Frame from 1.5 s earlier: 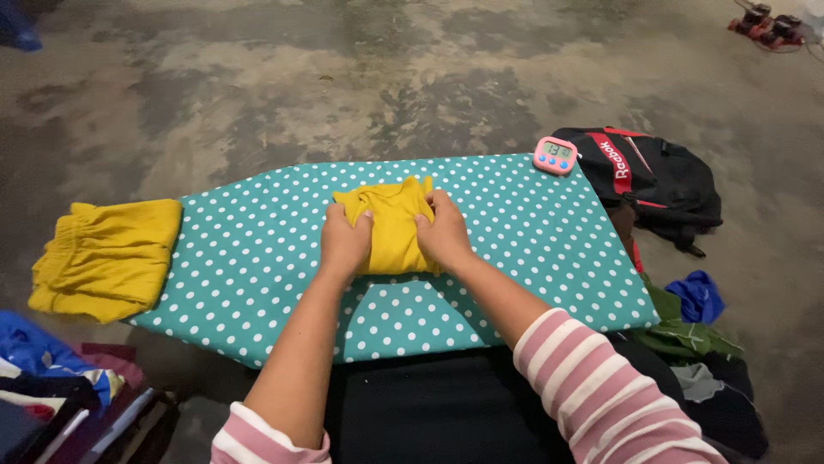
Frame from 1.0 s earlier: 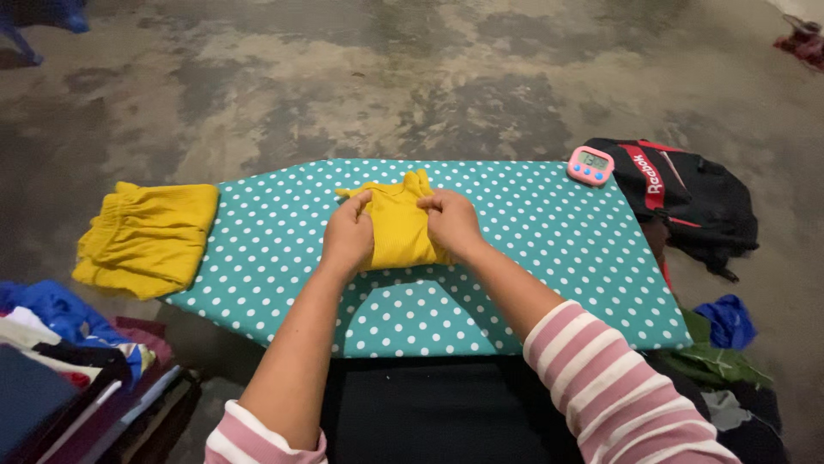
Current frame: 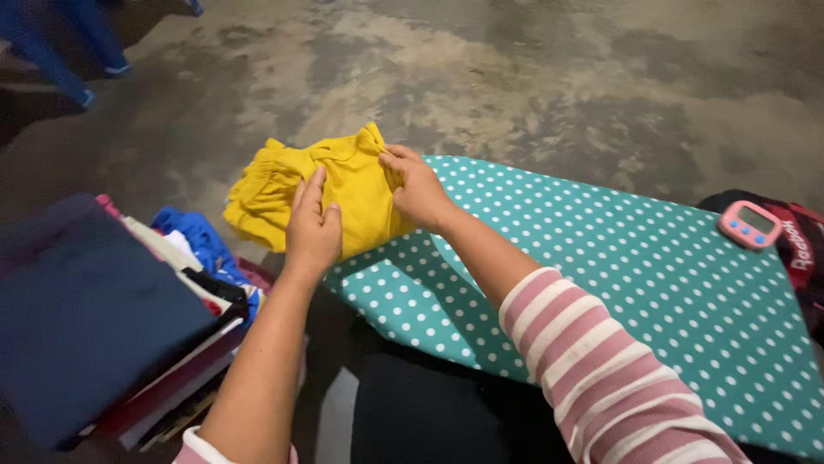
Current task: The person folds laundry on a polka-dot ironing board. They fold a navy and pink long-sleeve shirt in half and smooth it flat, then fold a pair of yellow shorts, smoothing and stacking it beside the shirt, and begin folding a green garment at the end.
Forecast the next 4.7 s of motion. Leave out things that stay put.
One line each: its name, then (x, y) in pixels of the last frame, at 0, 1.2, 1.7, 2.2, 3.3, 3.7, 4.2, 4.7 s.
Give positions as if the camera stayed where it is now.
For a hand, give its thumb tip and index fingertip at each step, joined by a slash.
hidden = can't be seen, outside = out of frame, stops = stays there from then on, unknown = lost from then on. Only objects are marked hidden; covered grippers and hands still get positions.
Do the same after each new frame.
folded yellow shirt: (357, 191) (288, 182) (298, 183) stops
left hand: (334, 206)/(321, 169) (299, 204)/(249, 183) (312, 215)/(258, 196) (312, 216)/(265, 192) (426, 222)/(396, 182) (486, 234)/(461, 194) (577, 253)/(559, 210) (689, 296)/(675, 248)
right hand: (403, 189)/(379, 156) (329, 173)/(316, 152) (346, 157)/(342, 157) (338, 169)/(348, 163) (443, 196)/(454, 168) (506, 214)/(520, 189) (602, 242)/(621, 216) (715, 284)/(744, 263)

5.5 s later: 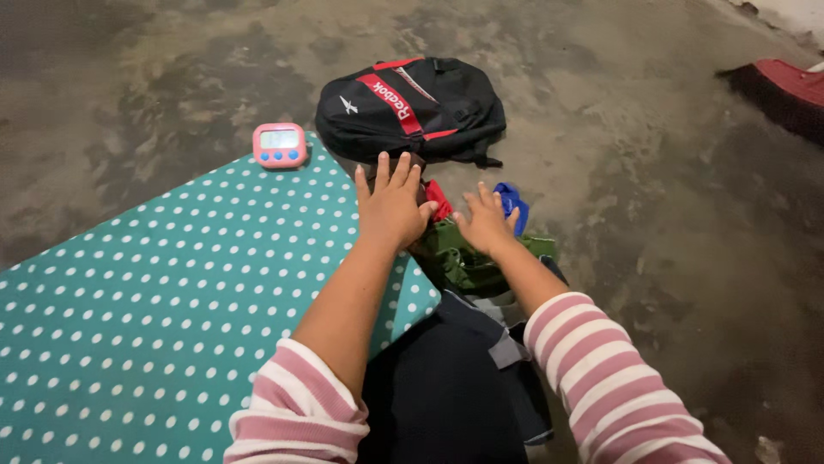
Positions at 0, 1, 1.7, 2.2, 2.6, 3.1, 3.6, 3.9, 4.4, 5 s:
green garment with white stitching: (476, 255) (480, 242) (469, 218) (378, 198) (261, 203) (36, 297) (4, 341) (8, 336) (1, 333) outside
left hand: (434, 205)/(415, 164) (430, 213)/(423, 185) (443, 238)/(435, 190) (381, 157)/(388, 145) (262, 174)/(265, 153) outside outside outside (47, 353)/(12, 345) (40, 366)/(0, 358)
right hand: (455, 218)/(466, 194) (499, 211)/(499, 190) (510, 75)/(514, 68) (402, 198)/(411, 130) (346, 210)/(346, 175) (217, 271)/(193, 230) (86, 256)/(65, 217) (150, 297)/(147, 262) (157, 288)/(153, 274) (167, 255)/(148, 229)

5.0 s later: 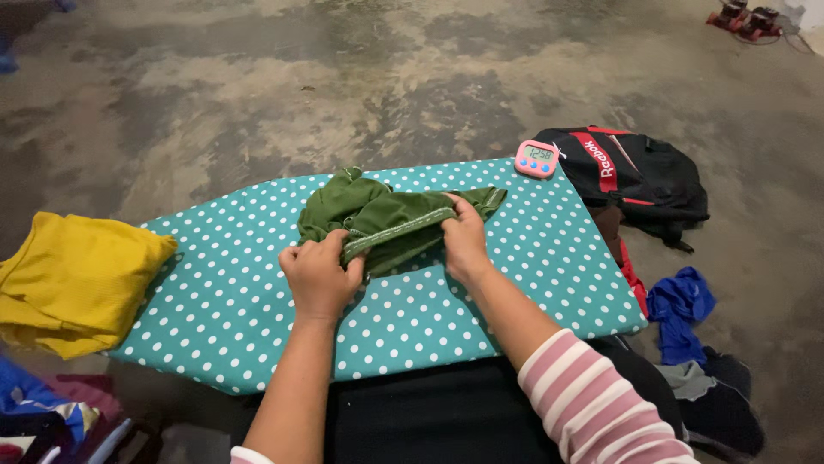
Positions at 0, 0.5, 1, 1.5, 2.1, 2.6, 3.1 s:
green garment with white stitching: (386, 224) (378, 229) (380, 230) (383, 243) (370, 235) (381, 248) (373, 242)
left hand: (359, 252)/(346, 237) (313, 252)/(309, 228) (361, 247)/(328, 212) (342, 248)/(340, 240) (290, 202)/(292, 203) (373, 228)/(358, 209) (327, 209)/(334, 207)
right hand: (437, 214)/(433, 193) (420, 236)/(420, 237) (433, 221)/(427, 206) (431, 214)/(422, 195) (442, 197)/(422, 188) (427, 199)/(431, 187) (431, 235)/(423, 206)

